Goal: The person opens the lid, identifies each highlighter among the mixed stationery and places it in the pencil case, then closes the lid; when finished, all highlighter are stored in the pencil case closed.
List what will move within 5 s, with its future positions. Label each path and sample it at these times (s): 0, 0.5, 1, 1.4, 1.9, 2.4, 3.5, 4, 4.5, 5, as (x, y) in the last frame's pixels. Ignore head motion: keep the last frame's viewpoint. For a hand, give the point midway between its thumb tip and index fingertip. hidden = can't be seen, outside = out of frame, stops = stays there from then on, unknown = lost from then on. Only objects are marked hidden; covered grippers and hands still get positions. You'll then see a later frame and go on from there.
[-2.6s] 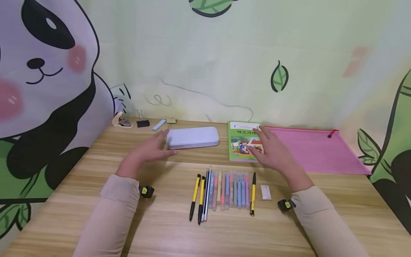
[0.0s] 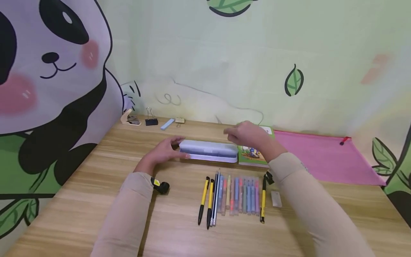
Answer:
lavender pencil case: (208, 151) (208, 147) (209, 143) (208, 149) (208, 147) (208, 141) stops
blue highlighter: (220, 193) (220, 193) (220, 193) (220, 193) (220, 193) (220, 193) (217, 193) (215, 193) (222, 179) (201, 138)

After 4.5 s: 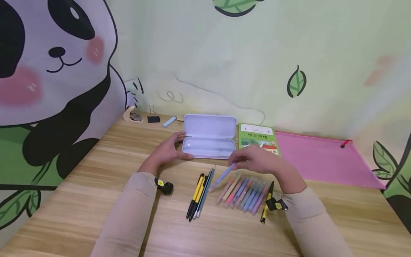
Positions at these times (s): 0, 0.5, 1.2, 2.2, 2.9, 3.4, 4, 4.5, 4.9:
blue highlighter: (223, 177) (202, 137) (202, 143) stops
coral highlighter: (225, 191) (225, 191) (225, 191) (225, 191) (225, 191) (216, 188) (217, 188) (226, 174) (234, 158)
right hand: (226, 163) (208, 133) (210, 142) (211, 142) (213, 166) (216, 174) (219, 175) (227, 164) (233, 149)

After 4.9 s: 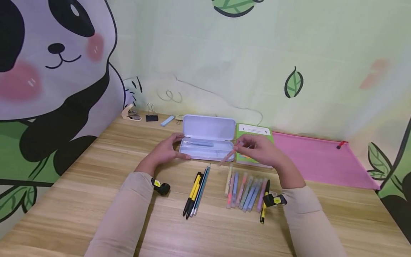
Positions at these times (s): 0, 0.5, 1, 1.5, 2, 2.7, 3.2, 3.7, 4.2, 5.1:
coral highlighter: (230, 154) (205, 137) (201, 143) (201, 143) (201, 145) (200, 145) stops
yellow highlighter: (229, 181) (229, 181) (229, 181) (229, 181) (229, 181) (229, 181) (229, 181) (229, 181) (229, 181) (217, 189)
right hand: (230, 148) (213, 135) (209, 140) (209, 141) (210, 143) (209, 144) (210, 143) (200, 150) (214, 164) (218, 180)

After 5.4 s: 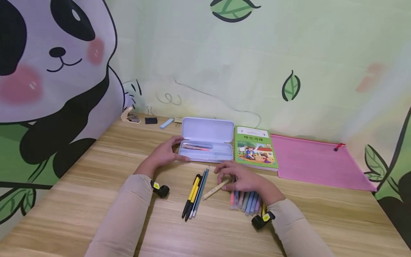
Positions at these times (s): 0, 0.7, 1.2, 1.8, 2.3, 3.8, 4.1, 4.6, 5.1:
yellow highlighter: (216, 189) (217, 184) (218, 162) (200, 143) (201, 147) (198, 148) stops
right hand: (217, 182) (219, 176) (224, 156) (206, 140) (210, 142) (209, 147) (206, 145) (214, 166) (227, 175)

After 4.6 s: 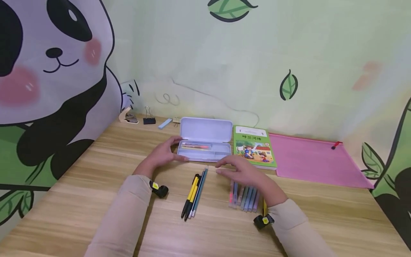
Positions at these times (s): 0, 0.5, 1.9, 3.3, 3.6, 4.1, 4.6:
pink highlighter: (231, 195) (230, 192) (220, 177) (197, 147) (196, 150) (193, 154) (193, 155)
right hand: (213, 165) (225, 174) (225, 167) (202, 144) (204, 143) (199, 150) (199, 150)

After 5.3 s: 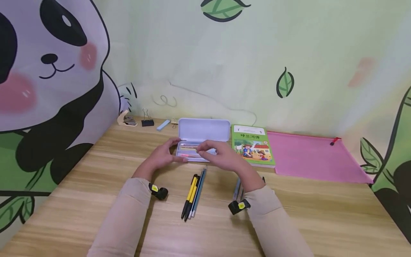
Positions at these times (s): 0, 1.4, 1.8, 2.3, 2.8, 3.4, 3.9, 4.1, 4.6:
blue highlighter: hidden (225, 180) (227, 171) (228, 159) (194, 147) (195, 151) stops
right hand: (198, 151) (231, 175) (232, 166) (236, 152) (203, 144) (203, 147) stops

